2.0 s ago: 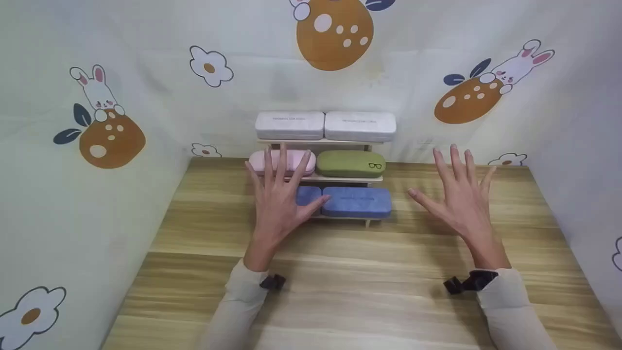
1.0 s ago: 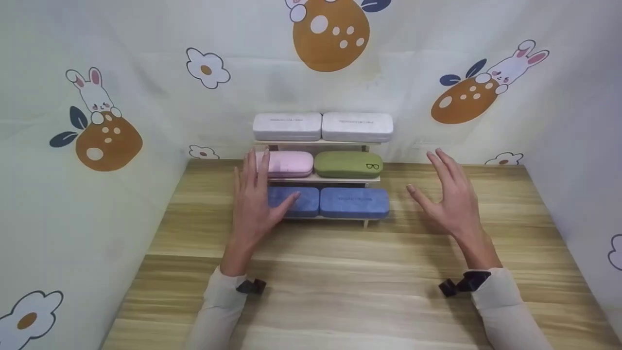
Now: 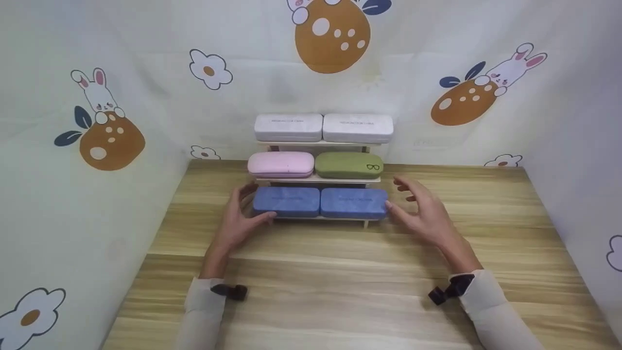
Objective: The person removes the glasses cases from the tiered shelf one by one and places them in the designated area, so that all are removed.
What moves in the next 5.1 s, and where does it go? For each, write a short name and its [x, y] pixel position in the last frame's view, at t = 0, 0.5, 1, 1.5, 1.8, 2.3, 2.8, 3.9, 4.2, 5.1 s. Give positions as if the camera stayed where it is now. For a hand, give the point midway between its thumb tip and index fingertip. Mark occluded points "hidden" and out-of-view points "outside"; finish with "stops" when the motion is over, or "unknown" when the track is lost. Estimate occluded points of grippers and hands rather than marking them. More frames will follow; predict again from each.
blue glasses case: [354, 202] [355, 202] [355, 202] [355, 201] [355, 201] [356, 200] [360, 200] [394, 202] [402, 201] [411, 195]
right hand: [387, 194] [375, 203] [373, 204] [372, 205] [372, 206] [375, 205] [380, 204] [413, 205] [422, 205] [430, 199]

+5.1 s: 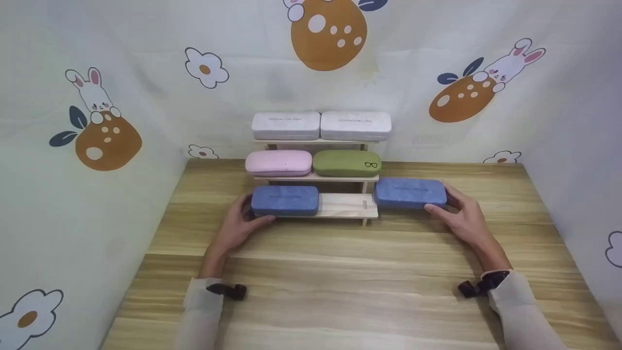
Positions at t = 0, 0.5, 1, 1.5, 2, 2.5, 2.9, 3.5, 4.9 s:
blue glasses case: [410, 193] [410, 182] [402, 176] [403, 171] stops
right hand: [429, 196] [427, 186] [418, 179] [418, 172] [418, 170] [419, 169] [420, 170] [426, 171] [358, 201]

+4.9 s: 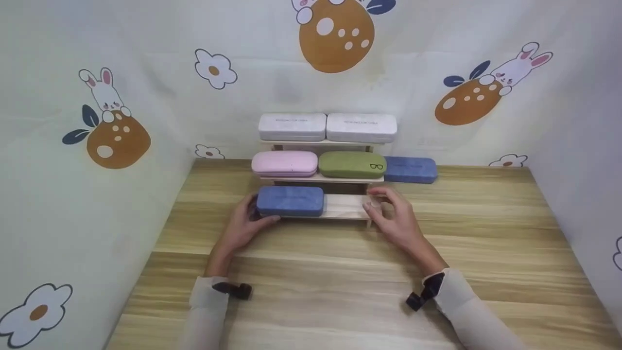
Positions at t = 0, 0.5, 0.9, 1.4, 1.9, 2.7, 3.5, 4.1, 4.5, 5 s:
blue glasses case: [291, 200] [291, 200] [291, 200] [291, 200] [291, 200] [295, 200] [312, 199] [330, 200] [340, 200] [359, 199]
right hand: [363, 203] [344, 203] [334, 203] [317, 203] [308, 202] [312, 202] [329, 203] [349, 204] [361, 203] [380, 200]

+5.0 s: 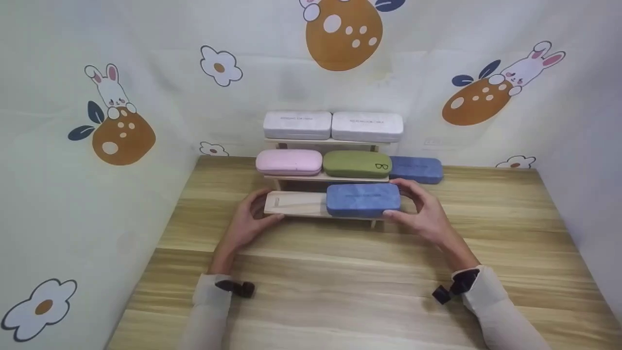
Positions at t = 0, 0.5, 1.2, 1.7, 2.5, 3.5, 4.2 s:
blue glasses case: [363, 198] [378, 198] [406, 198] [427, 190] [452, 183] [483, 184] [478, 185]
right hand: [384, 200] [401, 199] [430, 199] [451, 194] [475, 189] [507, 191] [501, 190]

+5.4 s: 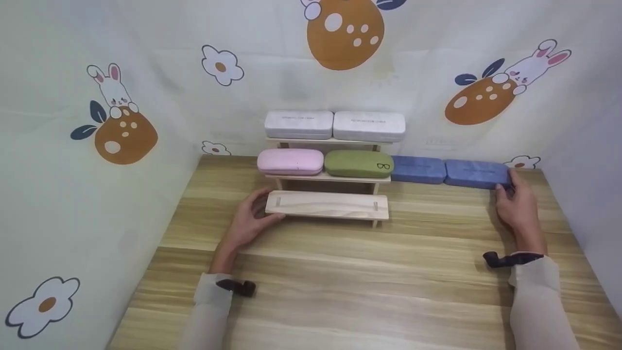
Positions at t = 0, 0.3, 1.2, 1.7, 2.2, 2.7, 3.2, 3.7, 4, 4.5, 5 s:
green glasses case: [360, 163] [360, 163] [360, 163] [360, 163] [360, 163] [360, 163] [359, 162] [360, 163] [361, 163] [369, 166] [380, 170]
right hand: [504, 178] [505, 176] [459, 168] [436, 169] [414, 168] [388, 170] [377, 167] [377, 166] [377, 168] [385, 174] [398, 179]

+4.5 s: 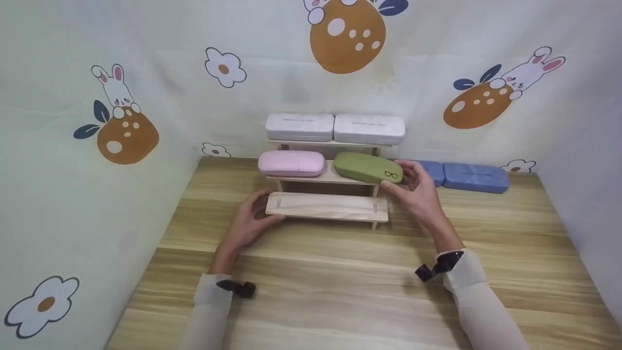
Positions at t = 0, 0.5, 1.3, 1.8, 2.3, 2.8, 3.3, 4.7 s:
green glasses case: [368, 168] [379, 172] [402, 180] [419, 181] [431, 181] [423, 189] [417, 194] [417, 192]
right hand: [385, 176] [397, 181] [421, 188] [439, 189] [448, 189] [439, 195] stops

